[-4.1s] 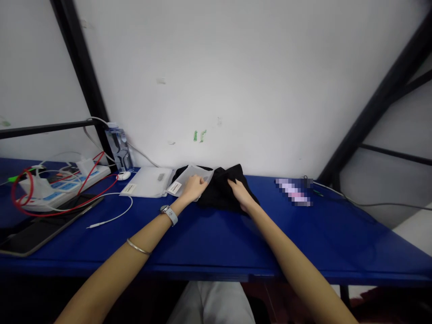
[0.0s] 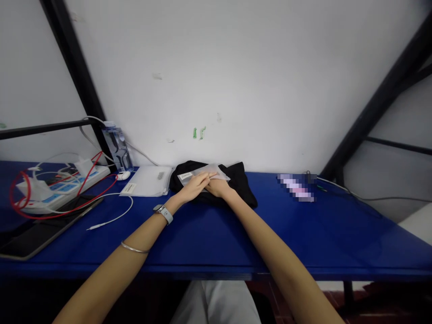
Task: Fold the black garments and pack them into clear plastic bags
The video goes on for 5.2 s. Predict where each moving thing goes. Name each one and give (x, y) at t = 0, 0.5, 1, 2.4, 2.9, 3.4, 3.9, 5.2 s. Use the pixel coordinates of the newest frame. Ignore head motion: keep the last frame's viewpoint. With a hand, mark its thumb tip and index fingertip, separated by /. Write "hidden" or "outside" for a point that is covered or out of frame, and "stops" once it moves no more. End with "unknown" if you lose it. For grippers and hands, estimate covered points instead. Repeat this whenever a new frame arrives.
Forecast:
frosted plastic bag: (204, 175) (209, 178) (206, 178) (202, 174) (256, 160) (269, 184) stops
black garment: hidden (214, 183) (210, 183) (203, 175) (255, 161) hidden hidden hidden
black garment: hidden hidden hidden (215, 186) (215, 186) (215, 186) (214, 180) (204, 178)
left hand: (212, 179)/(217, 180) (207, 190)/(205, 184) (191, 197)/(188, 194) (182, 177)/(183, 179) (181, 181)/(183, 180) (187, 188)/(188, 187) (185, 168)/(185, 168) (180, 181)/(178, 179)
right hand: (201, 183)/(200, 179) (231, 183)/(223, 175) (223, 182)/(224, 175) (222, 181)/(215, 175) (268, 165)/(265, 164) (256, 188)/(255, 184) (238, 173)/(241, 164) (222, 189)/(216, 179)

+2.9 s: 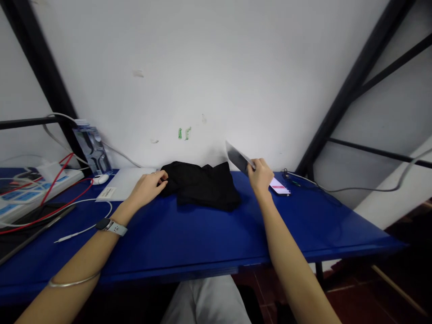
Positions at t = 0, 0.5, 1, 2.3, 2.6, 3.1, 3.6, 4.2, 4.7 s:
frosted plastic bag: (238, 158) (251, 180) stops
frosted plastic bag: (125, 184) (125, 184) (125, 184) (125, 184) (125, 184) (125, 184) (125, 184) (125, 184) (134, 183)
black garment: (201, 183) (201, 183) (198, 179) (188, 176) (189, 175) (200, 176) (203, 177) (212, 180) (206, 177)
left hand: (166, 181)/(167, 180) (172, 189)/(174, 187) (170, 168)/(170, 168) (165, 182)/(162, 179) (166, 167)/(165, 165) (198, 157)/(196, 161) (195, 177)/(190, 179) (211, 170)/(206, 169) (153, 170)/(149, 172)
right hand: (249, 163)/(248, 162) (239, 185)/(239, 181) (223, 171)/(226, 163) (207, 187)/(201, 178) (195, 198)/(189, 191) (222, 168)/(219, 173) (215, 179)/(212, 180) (225, 169)/(221, 170) (195, 178)/(194, 168)

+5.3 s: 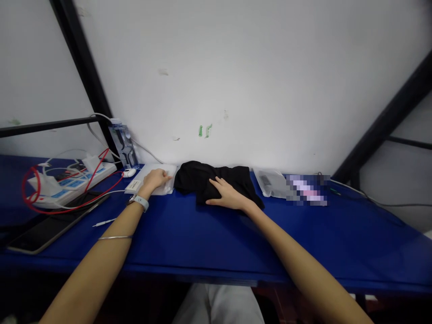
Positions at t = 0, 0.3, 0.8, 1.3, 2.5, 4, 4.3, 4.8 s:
frosted plastic bag: (153, 179) (154, 180) (191, 183) (191, 183) (190, 179) (210, 177) (210, 178) (215, 181)
left hand: (171, 178)/(166, 181) (164, 168)/(161, 171) (207, 183)/(206, 187) (204, 180)/(207, 184) (207, 176)/(214, 175) (216, 180)/(222, 179) (216, 181)/(222, 180) (197, 202)/(196, 195)
right hand: (206, 203)/(210, 179) (213, 193)/(209, 180) (231, 173)/(224, 170) (218, 195)/(208, 181) (193, 180)/(190, 176) (204, 183)/(201, 179) (206, 189)/(206, 183) (219, 196)/(215, 189)

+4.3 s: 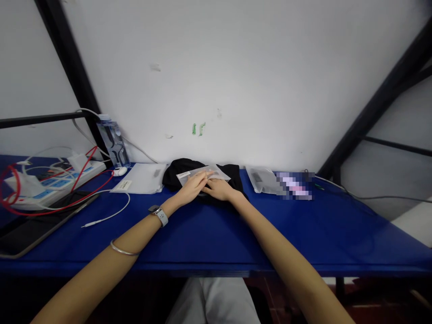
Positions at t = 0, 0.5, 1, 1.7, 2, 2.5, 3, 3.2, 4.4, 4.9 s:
frosted plastic bag: (203, 176) (210, 177) (210, 174) (210, 176) (211, 176) (209, 174) (201, 170) (200, 170) (260, 168) (261, 176)
black garment: hidden (210, 180) (212, 177) (213, 177) (213, 178) (205, 174) (201, 170) (200, 170) (261, 167) hidden
left hand: (209, 178)/(215, 178) (191, 199)/(190, 193) (190, 189)/(188, 191) (191, 190)/(190, 191) (192, 190)/(190, 189) (188, 176)/(192, 179) (174, 166)/(178, 166) (172, 165)/(175, 166) (177, 170)/(179, 161) (179, 175)/(181, 171)
right hand: (200, 187)/(199, 180) (213, 193)/(209, 186) (189, 191)/(191, 189) (194, 193)/(193, 189) (191, 190)/(191, 188) (203, 180)/(201, 181) (228, 175)/(225, 177) (226, 177)/(225, 178) (273, 175)/(265, 162) (262, 181)/(258, 174)

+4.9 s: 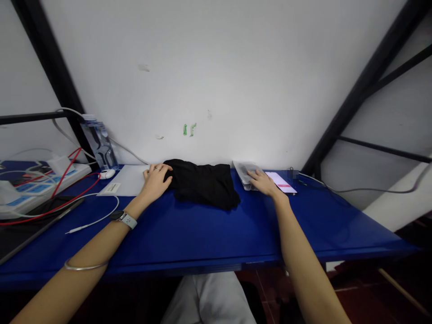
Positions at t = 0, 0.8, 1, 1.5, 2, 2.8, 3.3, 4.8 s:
black garment: (202, 183) (199, 178) (201, 178) (199, 169) (197, 176) (192, 169) (192, 176) (212, 183)
left hand: (171, 176)/(173, 172) (166, 164)/(170, 163) (171, 159)/(173, 158) (163, 155)/(163, 154) (162, 171)/(165, 168) (155, 163)/(153, 159) (161, 172)/(160, 159) (197, 165)/(193, 159)
right hand: (251, 179)/(248, 172) (227, 166)/(224, 161) (225, 165)/(223, 164) (234, 164)/(232, 165) (226, 179)/(223, 174) (233, 170)/(235, 168) (194, 198)/(188, 191) (229, 172)/(223, 172)

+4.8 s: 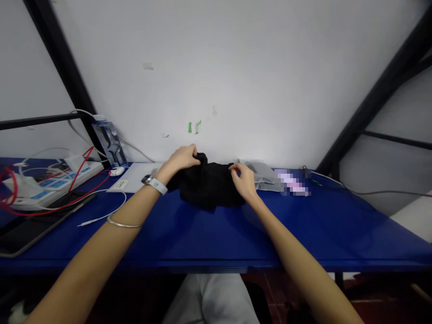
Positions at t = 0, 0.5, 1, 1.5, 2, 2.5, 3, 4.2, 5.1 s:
frosted plastic bag: (134, 177) (134, 177) (139, 177) (161, 178) (183, 179) (179, 181) (179, 181) (182, 178) (203, 165)
left hand: (201, 164)/(197, 157) (191, 158)/(191, 160) (159, 175)/(156, 177) (175, 171)/(175, 174) (193, 177)/(193, 180) (200, 189)/(201, 192) (200, 188)/(200, 191) (200, 177)/(200, 182) (204, 181)/(205, 175)
right hand: (234, 170)/(228, 170) (218, 173)/(215, 168) (195, 206)/(201, 180) (209, 185)/(205, 178) (222, 174)/(216, 171) (196, 198)/(203, 173) (211, 183)/(207, 176) (198, 184)/(195, 179) (204, 175)/(204, 165)

